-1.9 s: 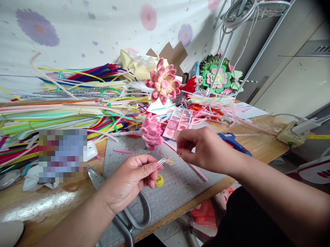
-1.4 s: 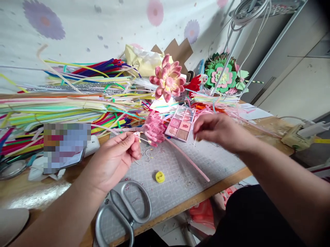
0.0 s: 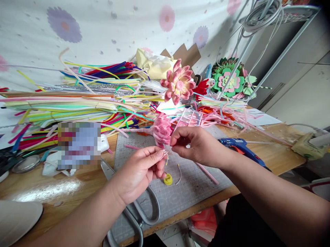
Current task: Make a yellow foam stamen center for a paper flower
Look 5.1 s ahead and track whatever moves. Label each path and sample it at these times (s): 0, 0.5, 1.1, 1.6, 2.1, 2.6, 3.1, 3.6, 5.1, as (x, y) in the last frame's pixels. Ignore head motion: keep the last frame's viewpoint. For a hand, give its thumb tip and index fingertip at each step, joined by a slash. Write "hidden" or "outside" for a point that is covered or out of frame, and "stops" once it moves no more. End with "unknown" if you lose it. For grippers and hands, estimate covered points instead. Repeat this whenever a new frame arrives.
bunch of white stamens with yellow tips: (166, 156) (168, 156) (167, 157) (169, 156) (172, 161) (172, 158) (167, 161) (166, 162) (167, 167)
single white stamen with yellow tips: (180, 174) (180, 174) (180, 174) (187, 169) hidden hidden hidden hidden hidden
left hand: (167, 151)/(164, 160) (171, 156)/(169, 160) (168, 158)/(167, 165) (170, 159)/(169, 167) (173, 164)/(172, 171) (173, 161)/(174, 169) (170, 157)/(171, 158) (167, 155)/(166, 162) (170, 152)/(174, 159)
right hand: (174, 151)/(172, 149) (167, 163)/(160, 157) (181, 162)/(179, 163) (185, 168)/(185, 170) (182, 165)/(171, 157) (176, 162)/(172, 163) (174, 163)/(169, 165) (176, 164)/(170, 165) (164, 164)/(170, 163)

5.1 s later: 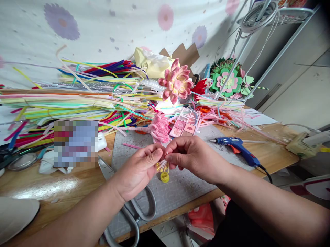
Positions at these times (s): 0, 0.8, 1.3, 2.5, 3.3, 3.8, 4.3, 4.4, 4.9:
left hand: (166, 149)/(170, 156) (170, 160)/(171, 166) (170, 164)/(175, 161) (168, 159)/(167, 165) (168, 157)/(167, 166) (168, 161)/(166, 166) (168, 163)/(165, 169) stops
right hand: (160, 161)/(166, 160) (164, 155)/(170, 155) (166, 152)/(171, 154) (168, 155)/(169, 157) (171, 163)/(169, 165) (172, 168)/(169, 170) (172, 163)/(170, 166) (173, 161)/(171, 164) (171, 158)/(171, 162)

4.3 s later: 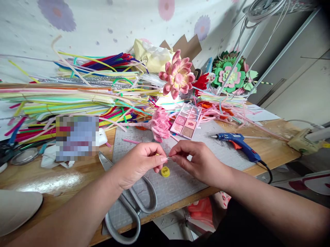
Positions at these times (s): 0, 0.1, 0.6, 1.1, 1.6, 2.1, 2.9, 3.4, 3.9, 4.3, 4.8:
bunch of white stamens with yellow tips: (163, 157) (163, 157) (165, 158) (165, 152) (164, 149) (162, 153) (164, 154) (163, 153) (159, 151) (162, 150) (162, 155)
left hand: (168, 158)/(165, 164) (169, 158)/(165, 164) (168, 158)/(167, 164) (167, 152)/(168, 156) (166, 149)/(168, 150) (168, 154)/(169, 156) (168, 151)/(166, 159) (171, 153)/(171, 160) (170, 151)/(170, 158) (166, 145)/(165, 149) (165, 145)/(168, 152)
right hand: (172, 158)/(171, 160) (174, 156)/(172, 159) (171, 153)/(172, 157) (172, 148)/(173, 152) (170, 145)/(171, 149) (172, 148)/(171, 151) (175, 147)/(175, 150) (175, 147)/(174, 151) (174, 147)/(175, 150) (168, 144)/(171, 149) (171, 143)/(172, 144)

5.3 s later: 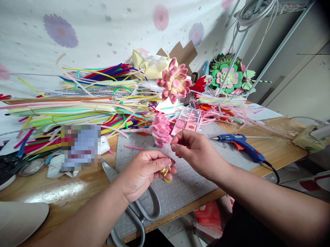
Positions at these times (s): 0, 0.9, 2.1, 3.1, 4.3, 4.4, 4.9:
bunch of white stamens with yellow tips: (167, 168) (163, 162) (167, 160) (164, 161) (162, 158) (162, 158) (160, 153)
left hand: (172, 160)/(172, 165) (167, 155)/(166, 157) (170, 157)/(169, 161) (167, 154)/(164, 158) (165, 151)/(164, 155) (163, 150)/(163, 154) (162, 148)/(161, 153)
right hand: (171, 145)/(172, 147) (171, 160)/(170, 162) (178, 160)/(174, 166) (170, 166)/(168, 164) (172, 161)/(170, 162) (173, 160)/(170, 158) (160, 161)/(163, 166)

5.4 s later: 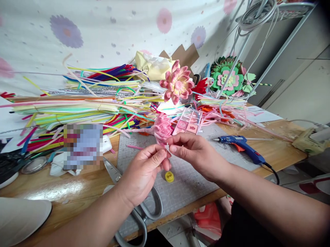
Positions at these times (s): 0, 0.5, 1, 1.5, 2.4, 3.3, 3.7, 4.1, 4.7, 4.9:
bunch of white stamens with yellow tips: (167, 151) (167, 157) (170, 158) (171, 162) (170, 163) (169, 162) (163, 160) (155, 151) (145, 143) (150, 145)
thin silver wire: hidden hidden hidden hidden hidden hidden hidden (148, 162) (149, 160) (156, 162)
left hand: (167, 150)/(169, 154) (167, 148)/(173, 153) (173, 158)/(172, 157) (172, 159)/(172, 161) (172, 159)/(170, 163) (171, 159)/(171, 166) (169, 155)/(168, 163) (158, 144)/(156, 155) (149, 136)/(147, 142) (153, 139)/(152, 145)
right hand: (167, 149)/(168, 149) (168, 151)/(173, 150) (166, 153)/(173, 153) (168, 161)/(169, 152) (170, 164)/(169, 152) (174, 165)/(168, 153) (170, 164)/(165, 152) (168, 155)/(163, 145) (160, 162)/(158, 165) (170, 156)/(169, 154)

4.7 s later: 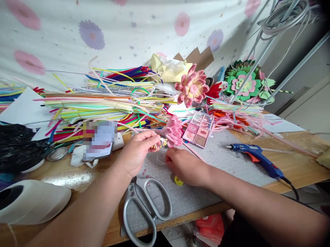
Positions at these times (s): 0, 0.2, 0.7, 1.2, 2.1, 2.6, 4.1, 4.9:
bunch of white stamens with yellow tips: (160, 143) (164, 146) (171, 156) (179, 166) (178, 157) (182, 155) (187, 163) (185, 163)
thin silver wire: (160, 160) (169, 164) hidden hidden hidden hidden hidden hidden
left hand: (163, 137)/(162, 143) (168, 140)/(166, 146) (175, 147)/(175, 151) (183, 158)/(180, 168) (178, 153)/(179, 161) (174, 153)/(178, 160) (181, 160)/(183, 166) (184, 163)/(184, 161)
right hand: (171, 164)/(169, 166) (183, 158)/(181, 157) (180, 155)/(179, 150) (181, 153)/(181, 149) (182, 158)/(183, 147) (186, 161)/(181, 151) (187, 157)/(181, 158) (185, 158)/(182, 161)

